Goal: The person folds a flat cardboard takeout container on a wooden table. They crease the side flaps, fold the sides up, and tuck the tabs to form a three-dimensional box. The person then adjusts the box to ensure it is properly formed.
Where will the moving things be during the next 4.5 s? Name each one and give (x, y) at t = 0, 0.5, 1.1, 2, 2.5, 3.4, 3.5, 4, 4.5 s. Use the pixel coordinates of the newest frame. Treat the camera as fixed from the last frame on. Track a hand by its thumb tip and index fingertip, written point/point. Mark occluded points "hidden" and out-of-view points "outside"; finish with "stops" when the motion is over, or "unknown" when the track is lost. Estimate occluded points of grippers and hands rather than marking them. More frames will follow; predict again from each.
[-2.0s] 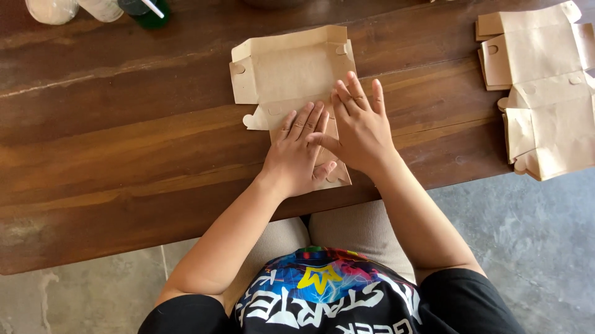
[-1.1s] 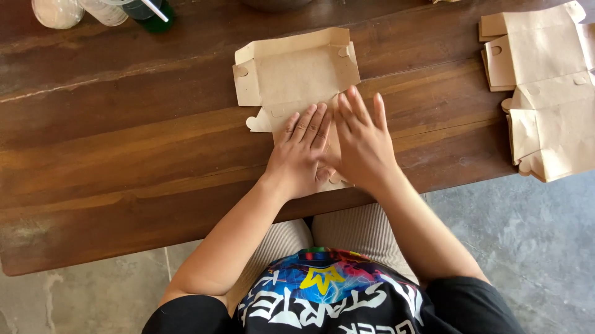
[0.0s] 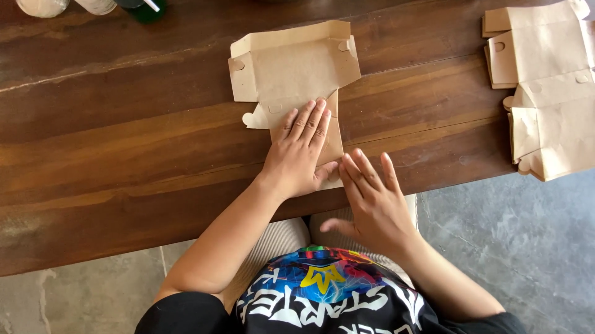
left hand: (334, 168)/(328, 113) (334, 166)/(328, 113) (334, 167)/(328, 113) (329, 169)/(327, 114) (245, 146)/(225, 105) (292, 180)/(273, 124) (291, 177)/(274, 123) (289, 171)/(271, 112) (286, 219)/(280, 174)
right hand: (316, 234)/(341, 165) (314, 182)/(338, 123) (309, 147)/(337, 97) (303, 146)/(336, 95) (314, 161)/(336, 101) (294, 154)/(286, 115) (294, 152)/(293, 107) (281, 186)/(279, 123) (287, 180)/(278, 123)

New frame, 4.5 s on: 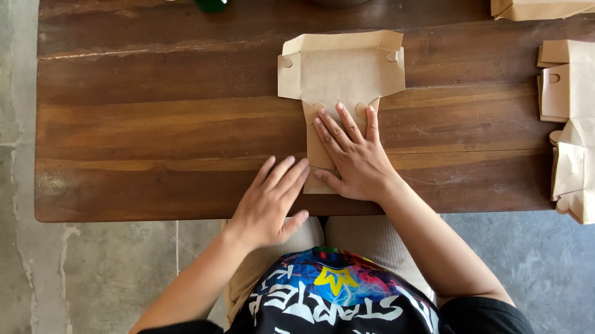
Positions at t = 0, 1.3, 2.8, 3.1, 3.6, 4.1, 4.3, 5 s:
left hand: (308, 215)/(309, 170) (315, 138)/(304, 107) (313, 137)/(304, 106) (314, 206)/(309, 170) (312, 140)/(306, 113) (317, 184)/(307, 150) (316, 134)/(304, 106) (311, 140)/(306, 115)

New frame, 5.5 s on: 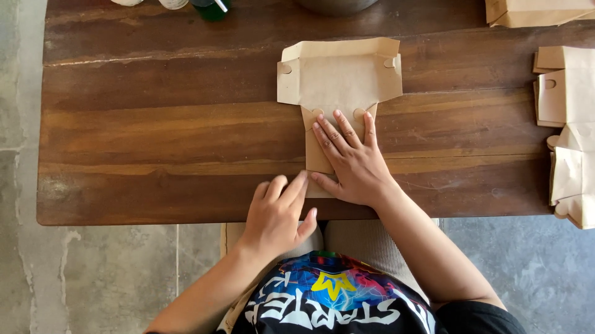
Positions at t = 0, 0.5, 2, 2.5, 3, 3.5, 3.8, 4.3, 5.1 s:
left hand: (314, 212)/(307, 182) (312, 168)/(308, 144) (317, 177)/(310, 152) (315, 142)/(305, 117) (321, 201)/(310, 170) (318, 194)/(309, 165) (316, 180)/(308, 151) (320, 211)/(309, 180) (319, 228)/(310, 200)

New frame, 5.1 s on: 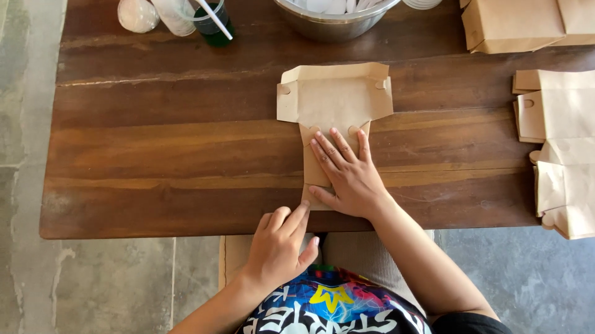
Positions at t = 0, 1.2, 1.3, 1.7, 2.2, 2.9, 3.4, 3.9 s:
brown cardboard takeout box: (335, 131) (348, 147) (351, 142) (373, 132) (369, 125) (366, 114) stops
left hand: (316, 238)/(308, 211) (280, 136)/(283, 116) (289, 123)/(291, 101) (305, 144)/(296, 130) (299, 141)/(295, 129) (309, 144)/(306, 141) (310, 135)/(305, 131) (303, 128)/(297, 131)
right hand: (309, 189)/(312, 141) (333, 194)/(331, 162) (332, 184)/(332, 158) (338, 145)/(340, 134) (337, 138)/(335, 137) (329, 135)/(332, 135) (327, 128)/(325, 129) (332, 124)/(328, 127)

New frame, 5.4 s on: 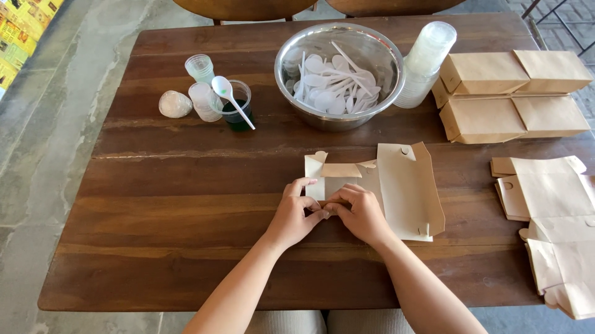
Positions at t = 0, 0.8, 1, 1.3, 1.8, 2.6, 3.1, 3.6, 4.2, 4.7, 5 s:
brown cardboard takeout box: (374, 188) (372, 191) (372, 192) (372, 193) (375, 194) (374, 195) (355, 200) (328, 206) (328, 205) (335, 204) (335, 203)
left hand: (326, 216)/(320, 216) (324, 205)/(321, 203) (319, 204)/(316, 204) (323, 203)/(319, 205) (319, 201)/(316, 189) (328, 219)/(326, 216) (304, 215)/(310, 209) (332, 252)/(354, 233) (360, 236)/(362, 223) (385, 217)/(381, 217) (386, 216)/(382, 216)
right hand: (329, 205)/(328, 205) (331, 195)/(329, 202) (330, 196)/(326, 202) (329, 198)/(322, 200) (330, 199)/(322, 198) (327, 225)/(328, 219) (331, 251)/(333, 255) (399, 237)/(398, 241) (402, 251)/(408, 237) (400, 220)/(399, 224) (399, 220)/(400, 227)

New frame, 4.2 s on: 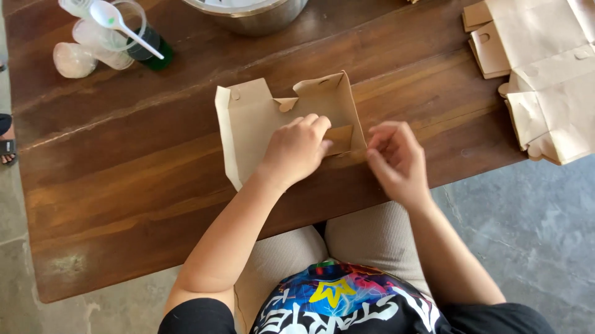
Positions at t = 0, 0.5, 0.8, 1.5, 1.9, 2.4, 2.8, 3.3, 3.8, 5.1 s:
brown cardboard takeout box: (284, 125) (287, 121) (288, 120) (289, 120) (288, 121) (289, 121) (289, 125) (299, 118) (294, 105) (313, 91)
left hand: (326, 148)/(325, 133) (345, 119)/(342, 120) (345, 117)/(343, 119) (346, 116)/(346, 118) (351, 119)/(351, 121) (354, 126)/(354, 125) (345, 142)/(346, 144) (286, 166)/(294, 163) (254, 135)/(262, 124) (295, 135)/(296, 134)
right hand: (369, 150)/(372, 132) (361, 117)/(361, 122) (361, 118)/(363, 125) (364, 118)/(366, 115) (360, 119)/(361, 126) (361, 120)/(361, 111) (362, 141)/(368, 145) (361, 84)/(320, 102) (345, 113)/(335, 112) (301, 129)/(308, 136)

